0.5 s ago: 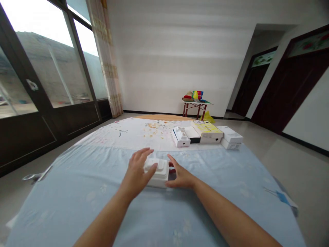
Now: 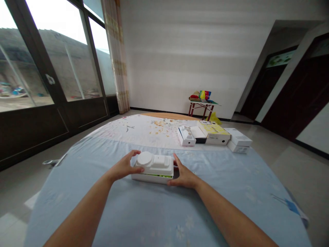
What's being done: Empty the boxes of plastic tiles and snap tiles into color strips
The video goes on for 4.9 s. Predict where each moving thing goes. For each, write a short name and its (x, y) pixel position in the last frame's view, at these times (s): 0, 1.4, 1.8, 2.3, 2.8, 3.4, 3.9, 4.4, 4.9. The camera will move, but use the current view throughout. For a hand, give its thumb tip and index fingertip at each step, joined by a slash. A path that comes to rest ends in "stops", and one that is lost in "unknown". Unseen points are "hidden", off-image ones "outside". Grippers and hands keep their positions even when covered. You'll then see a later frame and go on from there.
plain white box tray: (153, 177) (142, 149) (151, 144) (150, 152) (148, 150) (137, 155) (136, 156) (93, 149) (95, 149)
white molded insert with round bump: (153, 163) (99, 144) (110, 143) (133, 147) (135, 150) (132, 147) (130, 147) (89, 145) (93, 146)
bunch of green plastic tiles: (163, 176) (133, 175) (131, 185) stops
green window tile: hidden (118, 217) (101, 232) stops
left hand: (142, 168)/(141, 154) (95, 151)/(92, 157) (106, 151)/(103, 155) (120, 154)/(117, 142) (122, 153)/(123, 144) (109, 150)/(116, 140) (116, 158)/(115, 142) (94, 151)/(70, 149) (94, 149)/(69, 150)
right hand: (169, 186)/(174, 153) (159, 164)/(146, 152) (164, 157)/(160, 140) (156, 162)/(163, 138) (156, 164)/(162, 138) (152, 160)/(156, 137) (155, 155)/(159, 139) (170, 156)/(171, 151) (171, 158)/(171, 153)

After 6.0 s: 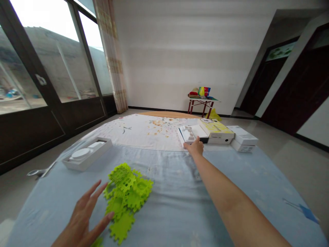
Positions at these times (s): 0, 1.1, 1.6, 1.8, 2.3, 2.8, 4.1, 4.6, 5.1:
white box tray with printed logo: (187, 139) (174, 163) (174, 164) (174, 164) (174, 164) (172, 165) (142, 166) (139, 155) (144, 149)
white molded insert with cutouts: (187, 132) (175, 152) (175, 152) (175, 152) (175, 152) (173, 153) hidden (101, 154) (106, 154)
bunch of green plastic tiles: (127, 194) (138, 186) (141, 186) (137, 190) stops
green window tile: (98, 242) (98, 242) (98, 242) (98, 242) outside hidden hidden hidden hidden
bunch of blue plastic tiles: hidden (167, 160) (169, 161) (169, 161) (171, 161) (169, 164) (128, 176) (112, 190) (105, 213)
left hand: (108, 212)/(108, 186) (162, 192)/(159, 170) (136, 185)/(136, 170) (124, 186)/(123, 179) outside/(102, 244) (150, 174)/(149, 152) unknown
right hand: (185, 144)/(198, 137) (180, 167)/(193, 150) unknown

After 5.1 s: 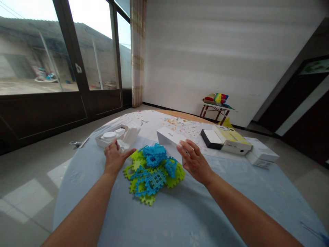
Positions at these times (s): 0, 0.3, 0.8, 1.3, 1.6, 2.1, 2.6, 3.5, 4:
white box tray with printed logo: (170, 139) (180, 135) (173, 146) (170, 145) (166, 150) (167, 148) (137, 136) (131, 140) (131, 139)
white molded insert with cutouts: (129, 139) (132, 139) (154, 145) (167, 142) (166, 144) (166, 144) (136, 131) (130, 135) (131, 134)
left hand: (134, 149)/(116, 139) (137, 149)/(119, 137) (148, 158)/(143, 134) (158, 156)/(154, 127) (153, 157)/(150, 128) (153, 155)/(151, 127) (138, 138)/(122, 125) (132, 143)/(117, 135) unknown
right hand: (187, 157)/(179, 146) (190, 152)/(191, 136) (175, 161)/(187, 138) (180, 159)/(194, 135) (184, 161)/(194, 134) (186, 157)/(195, 133) (193, 146)/(198, 134) (209, 145)/(214, 141) (209, 144)/(210, 142)

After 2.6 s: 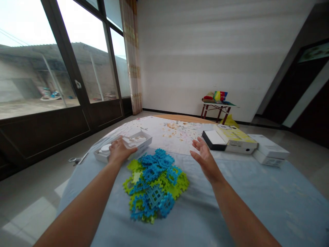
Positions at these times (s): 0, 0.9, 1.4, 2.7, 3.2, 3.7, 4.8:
white box tray with printed logo: (136, 146) (130, 150) stops
white molded insert with cutouts: (134, 141) (128, 146) stops
black box tray: (213, 143) (212, 141) (210, 140) (194, 161) (198, 167) (198, 157) (206, 149)
flat white lid: (215, 137) (216, 135) (215, 135) (195, 153) (200, 157) (192, 137) (166, 155)
bunch of white lattice tiles: hidden hidden hidden hidden hidden (209, 158) (212, 151)
left hand: (137, 148)/(120, 137) (132, 154)/(116, 147) unknown
right hand: (193, 152)/(198, 138) (212, 147)/(217, 142) (212, 146)/(213, 144) (204, 172)/(213, 151) (211, 176)/(214, 149) (212, 173)/(217, 147) (215, 164)/(227, 143)

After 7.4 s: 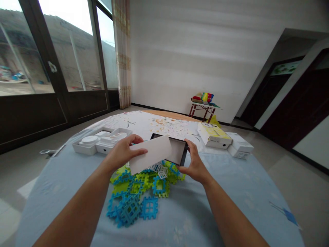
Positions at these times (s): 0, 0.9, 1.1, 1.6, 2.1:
black box tray: (174, 150) (166, 160) stops
flat white lid: (151, 154) (157, 161) (154, 159) (158, 156) (162, 158)
left hand: (147, 151)/(143, 144) (149, 145)/(146, 142) (146, 141)/(143, 141) (147, 175)/(149, 138) (149, 177)/(158, 143)
right hand: (178, 166)/(186, 140) (182, 176)/(182, 143) (183, 175)/(184, 142) (185, 172)/(187, 140) (183, 172)/(185, 141)

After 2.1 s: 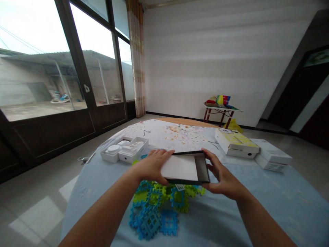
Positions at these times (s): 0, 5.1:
black box tray: (184, 168) (164, 138)
flat white lid: (179, 167) (163, 139)
large white cardboard box: (239, 151) (236, 144)
left hand: (168, 187)/(175, 152) (143, 160)/(137, 150)
right hand: (203, 184)/(203, 150) (232, 149)/(230, 146)

